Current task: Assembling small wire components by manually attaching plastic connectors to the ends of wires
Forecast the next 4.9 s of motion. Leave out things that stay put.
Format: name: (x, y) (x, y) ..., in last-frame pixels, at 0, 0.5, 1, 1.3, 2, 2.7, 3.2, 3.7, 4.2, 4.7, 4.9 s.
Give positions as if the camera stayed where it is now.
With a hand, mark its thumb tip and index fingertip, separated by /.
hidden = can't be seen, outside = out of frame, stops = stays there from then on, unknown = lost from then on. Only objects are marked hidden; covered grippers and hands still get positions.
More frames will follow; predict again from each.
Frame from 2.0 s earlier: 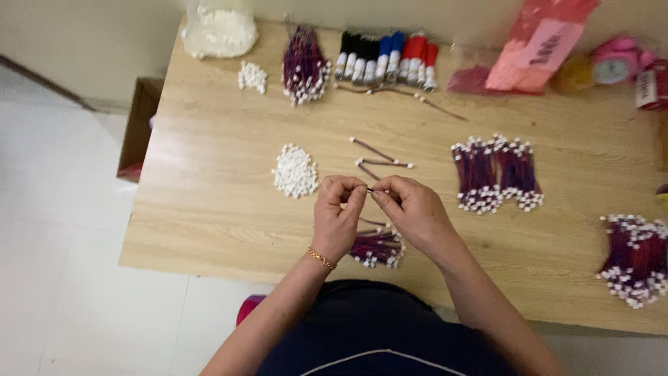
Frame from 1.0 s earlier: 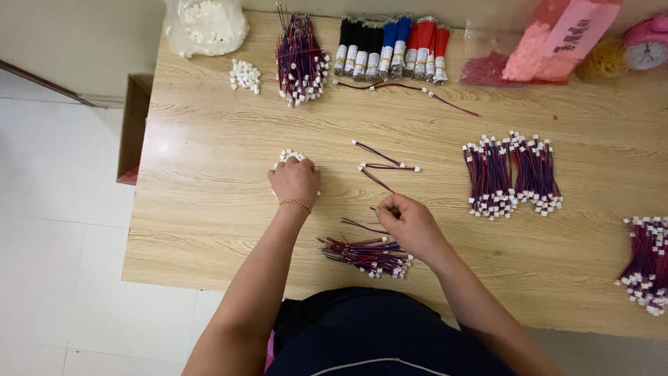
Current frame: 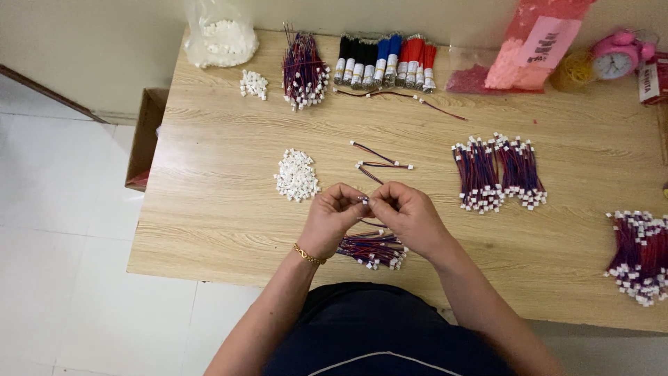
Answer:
red and blue wire pair: (373, 201) (375, 201) (373, 200) (373, 200) (371, 201) (372, 200) (377, 200) (378, 195) (376, 181) stops
small white plastic connector: (364, 200) (366, 201) (360, 195) (361, 195) (362, 195) (363, 195) (368, 196) (370, 193) (366, 181) stops
left hand: (372, 207)/(365, 198) (367, 203)/(367, 192) (355, 196)/(363, 188) (357, 196)/(364, 189) (357, 197)/(365, 190) (358, 196)/(365, 188) (363, 196)/(369, 190) (367, 192)/(371, 187) (361, 181)/(367, 176) stops
right hand: (371, 203)/(370, 204) (370, 204)/(369, 206) (374, 202)/(376, 204) (376, 203)/(377, 205) (375, 202)/(381, 205) (375, 203)/(382, 204) (381, 202)/(386, 203) (379, 197)/(383, 198) (378, 185)/(372, 179) (380, 185)/(385, 187) (381, 185)/(386, 188)

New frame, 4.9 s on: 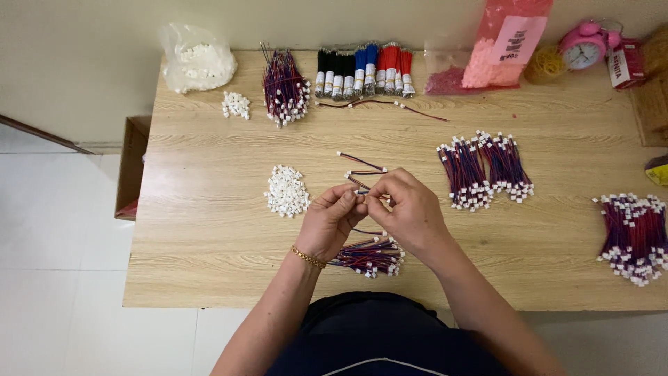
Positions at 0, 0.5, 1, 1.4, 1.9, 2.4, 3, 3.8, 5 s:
red and blue wire pair: (365, 192) (367, 197) (368, 199) (365, 170) stops
red and blue wire pair: (364, 232) (364, 232) (364, 232) (360, 223) (366, 200) (383, 205) (390, 209) (361, 200) (352, 202)
red and blue wire pair: (371, 172) (371, 172) (371, 172) (362, 161) (375, 165) stops
red and blue wire pair: (359, 183) (359, 183) (359, 183) (359, 164) (376, 169) stops
small white plastic connector: (356, 191) (358, 196) (357, 201) (355, 169) stops
left hand: (350, 194)/(355, 187) (353, 197)/(358, 192) (343, 220)/(342, 207) (349, 227)/(344, 227) (363, 207)/(356, 197) (374, 204)/(379, 198) (370, 209)/(371, 208) (353, 203)/(357, 198) (349, 204)/(350, 204)
right hand: (369, 196)/(374, 198) (370, 200)/(373, 203) (367, 204)/(364, 202) (367, 173)/(368, 169) (383, 188)/(380, 185) (404, 185)/(394, 179) (405, 191)/(404, 199) (368, 201)/(368, 201) (361, 207)/(357, 201)

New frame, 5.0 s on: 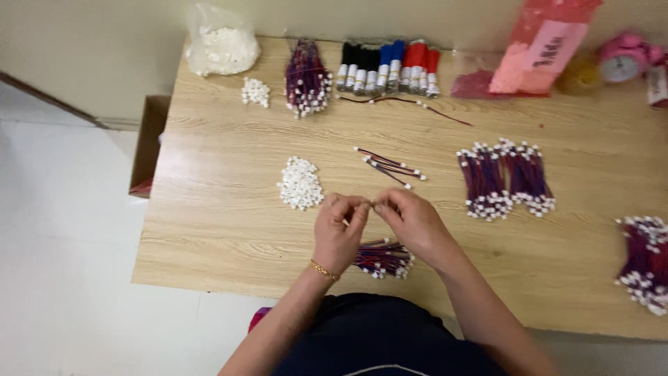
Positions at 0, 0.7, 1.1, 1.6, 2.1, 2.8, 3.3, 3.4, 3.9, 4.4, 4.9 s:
red and blue wire pair: (373, 204) (378, 196) (379, 176) (391, 168) (397, 199) (405, 217) (405, 207) (405, 205) (393, 192) (396, 184) (398, 177)
small white plastic connector: hidden hidden hidden hidden (378, 189) (390, 208) (395, 198) (395, 196) (381, 184) (385, 182) (388, 177)
left hand: (366, 203)/(367, 204) (323, 182)/(322, 175) (316, 168)/(313, 170) (318, 161)/(314, 164) (365, 182)/(371, 177) (372, 191)/(380, 188) (377, 185)/(383, 184) (377, 185)/(383, 184) (366, 177)/(372, 175) (369, 177)/(376, 175) (373, 180)/(377, 177)
right hand: (378, 207)/(375, 201) (373, 210)/(375, 213) (375, 196)/(376, 199) (384, 186)/(384, 189) (392, 199)/(393, 204) (395, 205)/(399, 210) (391, 199)/(397, 206) (388, 199)/(394, 205) (384, 196)/(383, 192) (388, 186)/(396, 189) (388, 184)/(394, 188)

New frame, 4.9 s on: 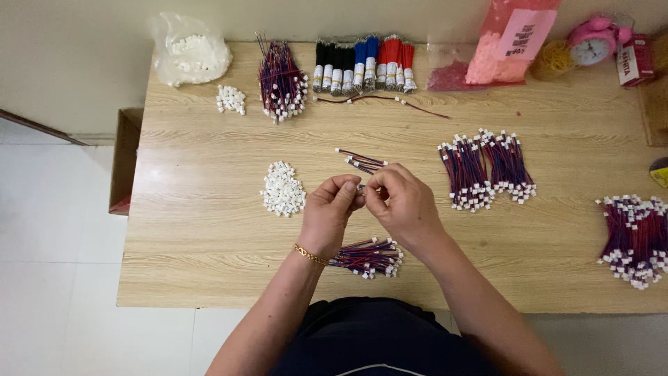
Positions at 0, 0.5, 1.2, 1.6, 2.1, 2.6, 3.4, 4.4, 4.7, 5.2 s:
red and blue wire pair: (367, 188) (353, 179) (349, 171) stops
red and blue wire pair: hidden hidden (356, 235) (358, 237) (356, 185) (359, 207) (363, 212) (351, 208) (355, 202) (350, 201)
small white plastic connector: (359, 187) (341, 184) (331, 168) stops
left hand: (353, 183)/(357, 179) (335, 182)/(336, 177) (348, 252)/(344, 241) (349, 258)/(345, 245) (336, 242)/(331, 232) (356, 204)/(360, 209) (358, 217)/(363, 218) (345, 211)/(347, 212) (330, 200)/(341, 204) (342, 204)/(343, 203)
right hand: (367, 187)/(373, 191) (360, 185)/(359, 181) (370, 235)/(372, 232) (367, 235)/(370, 230) (378, 198)/(379, 190) (359, 212)/(361, 205) (369, 221)/(366, 196) (355, 211)/(356, 214) (361, 207)/(361, 209) (356, 204)/(355, 203)

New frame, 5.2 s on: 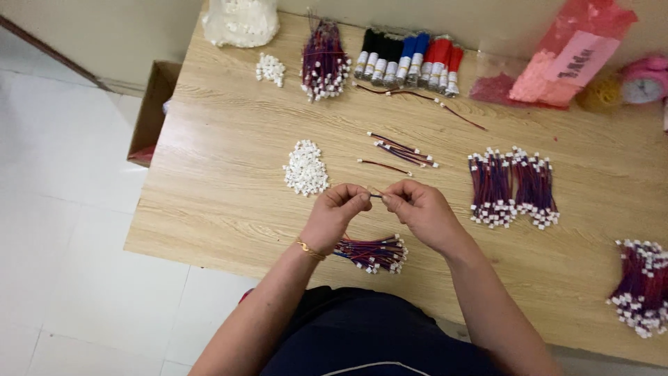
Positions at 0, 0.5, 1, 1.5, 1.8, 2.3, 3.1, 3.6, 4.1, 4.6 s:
red and blue wire pair: (378, 195) (363, 212) (383, 206) (388, 190) (393, 167) (393, 186) (397, 199) (395, 196) (392, 198) (397, 195)
small white plastic connector: hidden hidden hidden hidden (353, 152) (383, 182) (389, 196) (387, 194) (385, 196) (382, 194)
left hand: (368, 197)/(369, 196) (357, 213)/(355, 210) (322, 154)/(318, 149) (328, 158)/(320, 153) (357, 155)/(352, 151) (375, 184)/(378, 178) (384, 195)/(388, 192) (384, 190)/(387, 189) stops
right hand: (384, 199)/(383, 198) (367, 212)/(369, 210) (379, 207)/(380, 208) (385, 191)/(385, 193) (391, 169)/(390, 166) (396, 187)/(398, 189) (397, 202)/(400, 204) (402, 197)/(400, 198) (394, 199)/(397, 197) (403, 195)/(401, 196)

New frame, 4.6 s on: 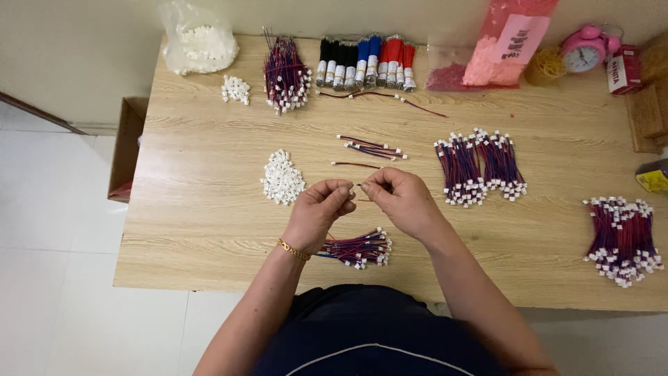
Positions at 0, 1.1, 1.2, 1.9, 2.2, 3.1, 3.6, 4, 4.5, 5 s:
red and blue wire pair: (363, 189) (362, 189) (360, 188) (359, 188) (358, 190) (356, 182) (357, 182) (355, 183) (362, 167) (365, 156)
small white plastic connector: (352, 191) (348, 184) (349, 185) (351, 186) (352, 188) (348, 181) (350, 182) (351, 174) (352, 167) (354, 153)
left hand: (347, 188)/(351, 185) (341, 181)/(347, 178) (342, 182)/(348, 178) (344, 184)/(349, 180) (346, 185)/(350, 181) (342, 178)/(346, 174) (344, 178)/(348, 176) (346, 184)/(349, 179) (372, 238)/(362, 228) (373, 230)/(364, 231)
right hand: (369, 188)/(367, 190) (365, 187)/(366, 189) (365, 189)/(366, 190) (361, 189)/(364, 192) (361, 188)/(363, 191) (357, 185)/(362, 187) (358, 182)/(364, 186) (354, 182)/(360, 186) (358, 173)/(359, 168) (363, 167)/(366, 162)

